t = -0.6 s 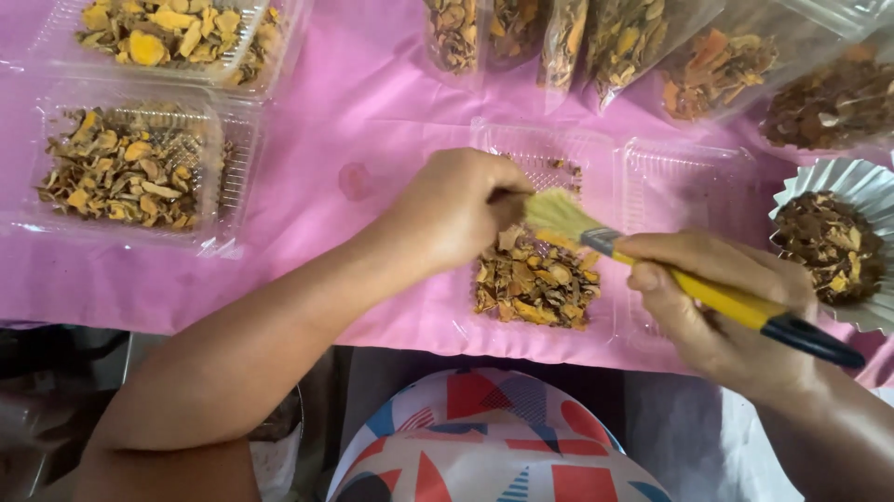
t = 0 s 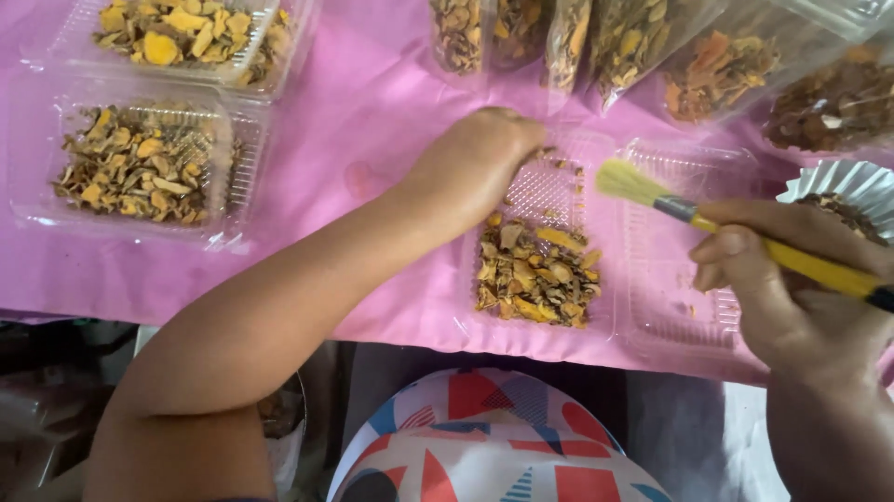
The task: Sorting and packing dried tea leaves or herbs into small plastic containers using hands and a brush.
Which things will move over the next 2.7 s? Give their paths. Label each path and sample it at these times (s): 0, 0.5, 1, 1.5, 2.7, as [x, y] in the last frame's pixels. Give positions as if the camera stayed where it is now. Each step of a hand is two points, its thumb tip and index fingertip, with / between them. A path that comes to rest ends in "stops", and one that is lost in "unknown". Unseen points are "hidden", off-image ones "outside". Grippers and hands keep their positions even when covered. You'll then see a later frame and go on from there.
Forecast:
yellow-handled paintbrush: [771, 251] [767, 264] [706, 309] [775, 243] [743, 358]
left hand: [526, 156]/[527, 173] [554, 251]/[536, 262] [550, 202]/[563, 205] [518, 178]/[539, 187] [540, 243]/[548, 251]
right hand: [730, 216]/[713, 206] [722, 232]/[705, 219] [663, 291]/[642, 265] [730, 214]/[712, 199] [703, 333]/[662, 331]

